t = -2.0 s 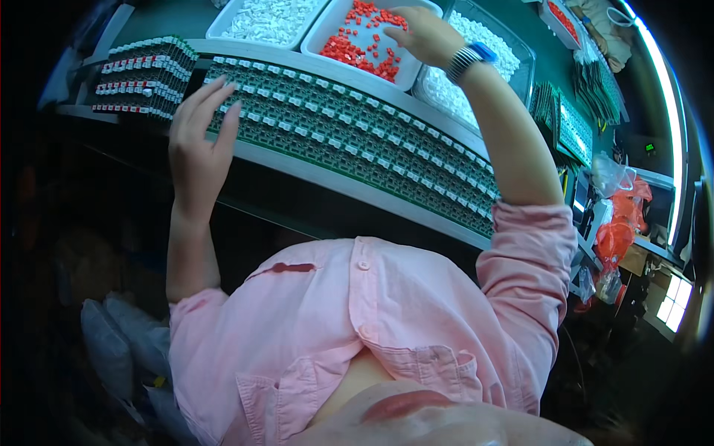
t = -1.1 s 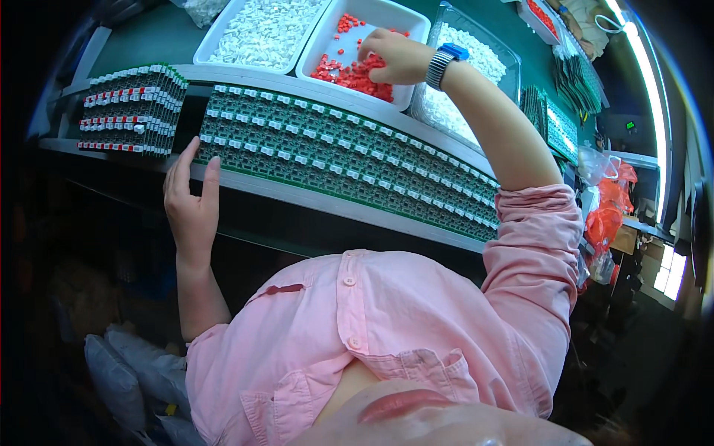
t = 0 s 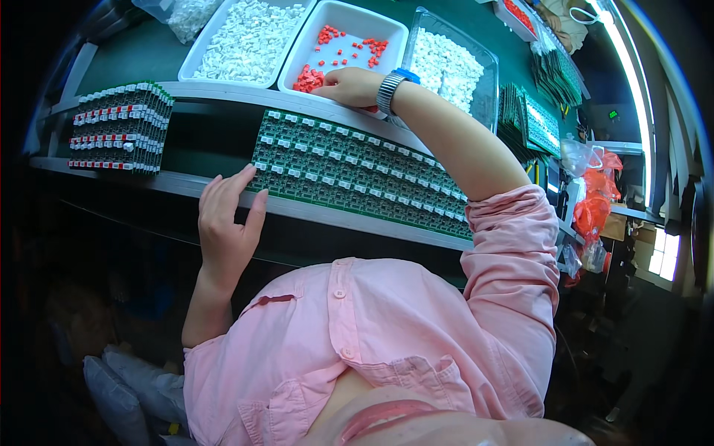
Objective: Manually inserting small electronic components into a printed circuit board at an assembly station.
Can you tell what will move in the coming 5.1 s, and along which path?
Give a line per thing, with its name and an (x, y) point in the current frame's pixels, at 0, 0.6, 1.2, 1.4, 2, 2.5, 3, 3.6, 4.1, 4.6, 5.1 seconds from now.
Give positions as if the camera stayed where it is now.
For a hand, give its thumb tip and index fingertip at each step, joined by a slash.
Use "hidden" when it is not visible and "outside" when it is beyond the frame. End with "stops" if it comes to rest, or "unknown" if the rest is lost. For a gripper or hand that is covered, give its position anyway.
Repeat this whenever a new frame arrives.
handful of small red components: (324, 83) (340, 65) (342, 64) (337, 70) (296, 139) (448, 182) (376, 169) (385, 177) (362, 171) stops
handful of small red components: hidden hidden hidden hidden hidden hidden hidden hidden (348, 92) (325, 84) (331, 61)
left hand: (260, 194)/(251, 172) (254, 200)/(247, 179) (288, 234)/(294, 230) (289, 234)/(295, 231) (295, 233)/(302, 228) (307, 241)/(318, 237) (302, 237)/(315, 232) stops
right hand: (313, 93)/(325, 98) (315, 63)/(336, 73) (321, 69)/(343, 70) (321, 63)/(344, 68) (293, 144)/(304, 132) (444, 179)/(447, 172) (380, 171)/(376, 162) (389, 182)/(394, 172) (372, 98)/(378, 92) (303, 91)/(307, 88) (313, 62)/(325, 61)

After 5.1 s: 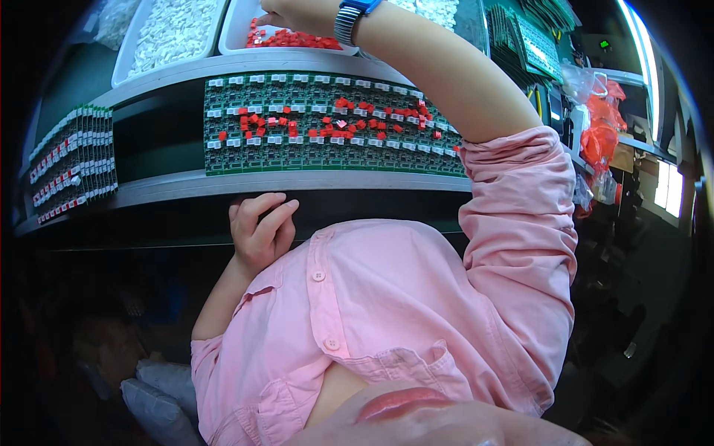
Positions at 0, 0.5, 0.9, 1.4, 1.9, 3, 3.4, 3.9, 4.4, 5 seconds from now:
long green circuit board panel: (359, 126) (359, 126) (359, 126) (359, 126) (367, 127) (382, 127) (377, 123) (366, 124) (325, 119) (325, 119)
handful of small red components: (273, 17) (417, 60) (475, 130) (479, 128) (409, 122) (432, 130) stops
small red component: hidden hidden hidden hidden hidden hidden hidden hidden (322, 145) (281, 149)
left hand: (284, 211)/(294, 201) (265, 215)/(277, 209) (265, 204)/(283, 202) (192, 192)/(191, 178) (196, 192)/(180, 172) (209, 172)/(204, 153) (219, 167)/(218, 146) (222, 168)/(223, 149) (231, 124)/(242, 118) (224, 135)/(229, 131)
right hand: (253, 24)/(267, 19) (404, 66)/(415, 72) (469, 123)/(477, 125) (478, 123)/(480, 121) (415, 130)/(410, 121) (386, 125)/(382, 117) (336, 130)/(325, 120) (332, 142)/(318, 130) (328, 149)/(318, 139) (294, 151)/(280, 143)

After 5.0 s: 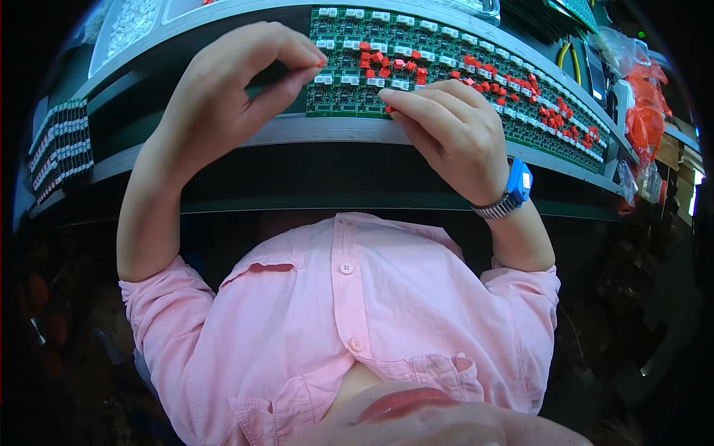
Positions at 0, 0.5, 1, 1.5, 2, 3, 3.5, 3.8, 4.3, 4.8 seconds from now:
small red component: (321, 65) (317, 99) (310, 100) (304, 96) (300, 103) (302, 109) (308, 109) (307, 110) (304, 114) (306, 109)
small red component: hidden hidden (362, 61) (354, 64) (364, 64) (408, 113) (383, 110) (387, 109) (391, 112) (394, 106)
left hand: (304, 81)/(314, 76) (294, 119)/(321, 103) (293, 112)/(310, 98) (288, 110)/(303, 95) (287, 115)/(302, 100) (287, 121)/(305, 104) (295, 113)/(313, 94) (297, 110)/(315, 90) (291, 118)/(304, 106) (349, 74)/(349, 64)
right hand: (403, 114)/(389, 101) (365, 52)/(354, 39) (362, 47)/(365, 44) (376, 68)/(365, 62) (379, 72)/(369, 65) (415, 121)/(413, 101) (391, 108)/(390, 102) (394, 113)/(392, 106) (399, 116)/(395, 108) (403, 114)/(393, 98)

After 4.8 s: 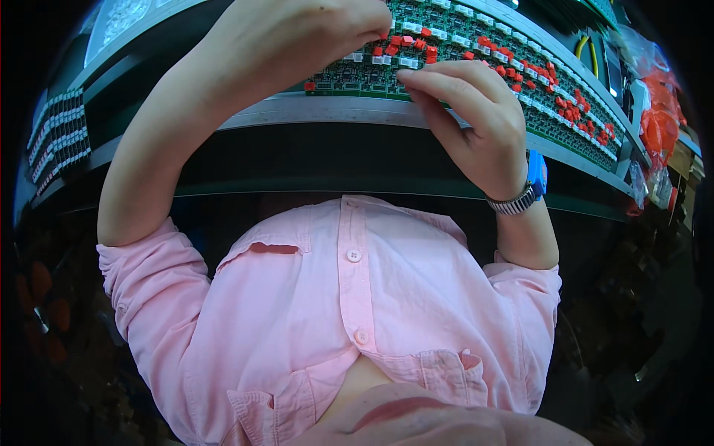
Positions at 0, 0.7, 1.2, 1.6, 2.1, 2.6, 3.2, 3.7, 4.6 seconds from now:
small red component: (385, 33) (328, 48) (329, 80) (338, 85) stops
small red component: hidden hidden (381, 38) (385, 38) (455, 74) (454, 93) (439, 96) stops
small red component: hidden hidden hidden hidden hidden (394, 46) (369, 48) (370, 77) (356, 79)
small red component: hidden hidden hidden hidden hidden hidden (409, 40) (401, 45) (459, 100)
left hand: (359, 51)/(359, 41) (322, 63)/(352, 36) (321, 89)/(349, 74) (326, 84)/(350, 67) (325, 87)/(335, 79) (392, 31)/(403, 28) (350, 68)/(365, 51) (343, 92)/(366, 78) (329, 94)/(360, 70)
right hand: (416, 94)/(404, 77) (398, 87)/(377, 73) (396, 48)/(388, 36) (402, 55)/(396, 43) (456, 88)/(457, 67) (455, 105)/(455, 81) (447, 101)/(434, 85) (409, 56)/(410, 54) (461, 99)/(450, 84)

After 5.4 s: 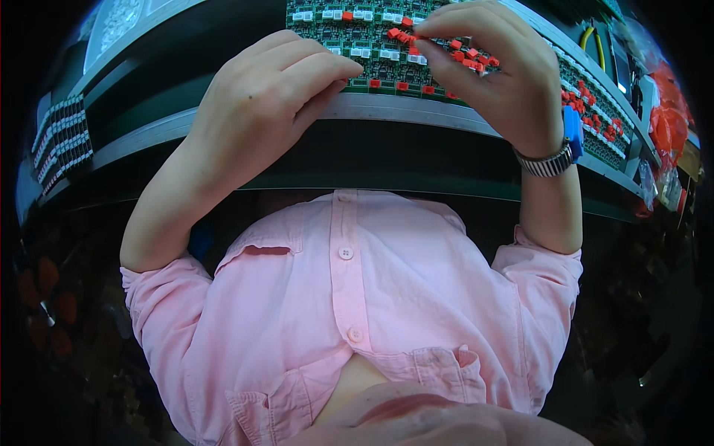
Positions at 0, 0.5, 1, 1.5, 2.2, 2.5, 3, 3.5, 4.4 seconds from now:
small red component: (416, 38) (467, 62) (479, 99) (473, 98) (477, 101) stops
small red component: (347, 16) (347, 16) (342, 21) (340, 16) (359, 5) (361, 6) (359, 13) hidden hidden
small red component: hidden hidden hidden hidden (397, 37) (422, 26) (456, 18) (454, 5) (421, 10)
left hand: (333, 83)/(347, 70) (337, 82)/(344, 79) (302, 23)/(300, 17) (321, 32)/(332, 14) (346, 10)/(360, 0) (345, 10)/(355, 1) (357, 15)/(368, 9) (420, 12)/(416, 3) (375, 0)/outside
right hand: (427, 49)/(423, 44) (475, 79)/(468, 55) (485, 104)/(481, 84) (485, 102)/(477, 86) (406, 37)/(399, 26) (427, 38)/(422, 21) (463, 31)/(450, 12) (457, 23)/outside (431, 13)/outside

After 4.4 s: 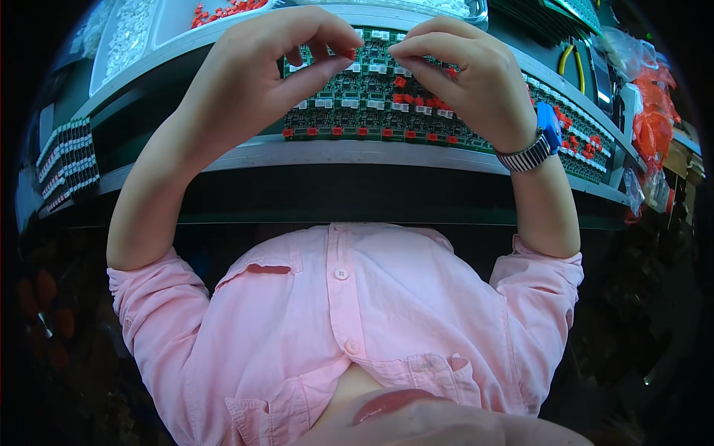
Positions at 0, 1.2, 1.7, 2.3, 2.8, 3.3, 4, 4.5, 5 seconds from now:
small red component: hidden (423, 86) (470, 74) (470, 68) (426, 65) (395, 63) stops
small red component: hidden hidden hidden hidden hidden (407, 85) (473, 138) (471, 144) hidden
left hand: (352, 58)/(365, 45) (358, 57)/(368, 49) (366, 68)/(371, 61) (392, 81)/(394, 78) (393, 74)/(404, 71) (320, 63)/(336, 40) (297, 56)/(313, 39) (286, 58)/(315, 33) (296, 55)/(321, 36)
right hand: (405, 61)/(393, 49) (434, 87)/(424, 79) (472, 88)/(466, 69) (473, 85)/(466, 64) (437, 66)/(432, 60) (428, 94)/(428, 94) (476, 146)/(474, 128) (475, 147)/(472, 134) (434, 120)/(429, 106)

